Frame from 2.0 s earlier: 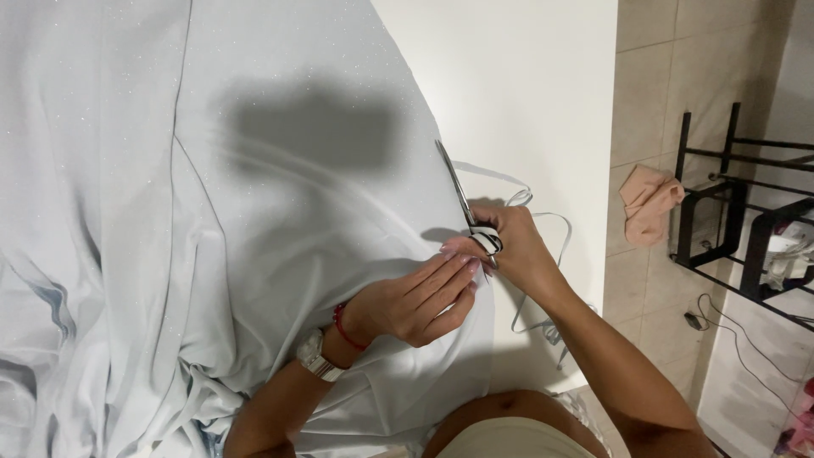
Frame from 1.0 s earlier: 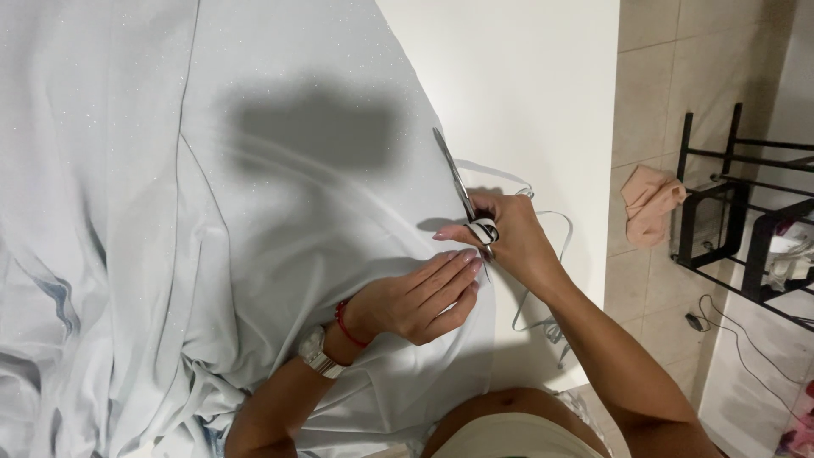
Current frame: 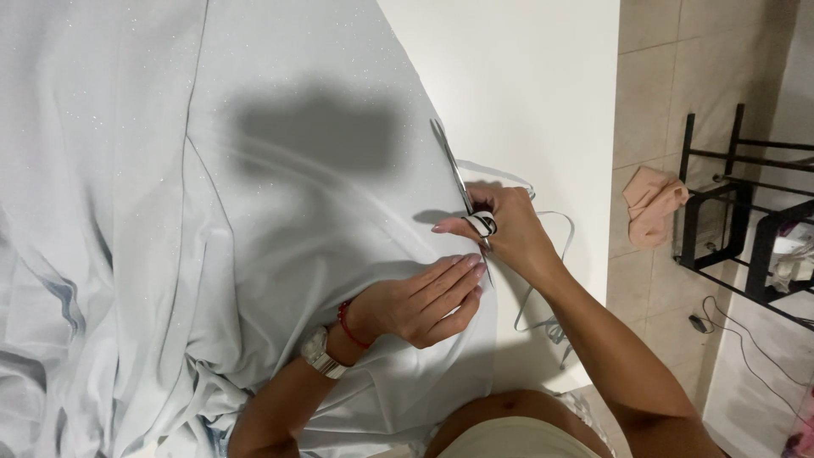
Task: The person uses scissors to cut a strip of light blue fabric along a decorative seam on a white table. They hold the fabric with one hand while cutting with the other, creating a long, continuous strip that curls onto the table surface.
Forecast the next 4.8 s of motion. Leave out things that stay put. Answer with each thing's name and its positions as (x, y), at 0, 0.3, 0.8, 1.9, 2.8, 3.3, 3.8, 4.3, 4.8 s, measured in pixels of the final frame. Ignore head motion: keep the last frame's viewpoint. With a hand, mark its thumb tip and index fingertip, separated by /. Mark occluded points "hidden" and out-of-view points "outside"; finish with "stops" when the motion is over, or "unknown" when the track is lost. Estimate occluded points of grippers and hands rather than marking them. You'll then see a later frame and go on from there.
scissors with black and white handles: (469, 206) (470, 207) (470, 205) (468, 189) (466, 200) (466, 201) (469, 203) (504, 206) (584, 282)
large light blue fabric: (230, 228) (231, 229) (232, 230) (230, 234) (228, 239) (227, 239) (228, 239) (230, 242) (214, 254)
left hand: (474, 294)/(478, 290) (473, 294)/(477, 290) (476, 294)/(478, 291) (477, 298)/(479, 297) (476, 317)/(476, 317) (470, 328)/(473, 328) (471, 327)/(474, 327) (480, 303)/(479, 305) (447, 249)/(452, 212)
right hand: (435, 226)/(473, 232) (434, 226)/(476, 235) (434, 228)/(471, 233) (432, 210)/(472, 217) (431, 222)/(471, 228) (430, 219)/(467, 228) (430, 227)/(469, 234) (472, 221)/(487, 230) (552, 304)/(563, 286)

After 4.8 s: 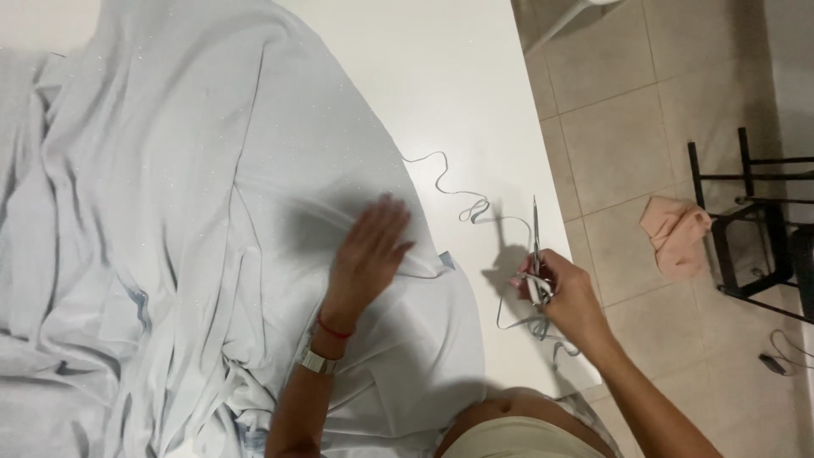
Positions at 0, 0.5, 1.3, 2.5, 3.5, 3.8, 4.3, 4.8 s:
scissors with black and white handles: (537, 266) (419, 370) (445, 403) (537, 334) (484, 335) stops
large light blue fabric: (242, 248) (213, 277) (232, 296) (294, 300) (305, 310) stops
left hand: (415, 244)/(412, 212) (382, 227)/(378, 189) (404, 338)/(411, 305) (459, 336)/(459, 329) (459, 338)/(463, 333) stops
right hand: (513, 287)/(521, 272) (443, 373)/(423, 360) (452, 411)/(435, 391) (516, 354)/(524, 330) (463, 361)/(474, 347) (465, 360)/(481, 352) (462, 360)/(483, 353) (472, 361)/(483, 351)

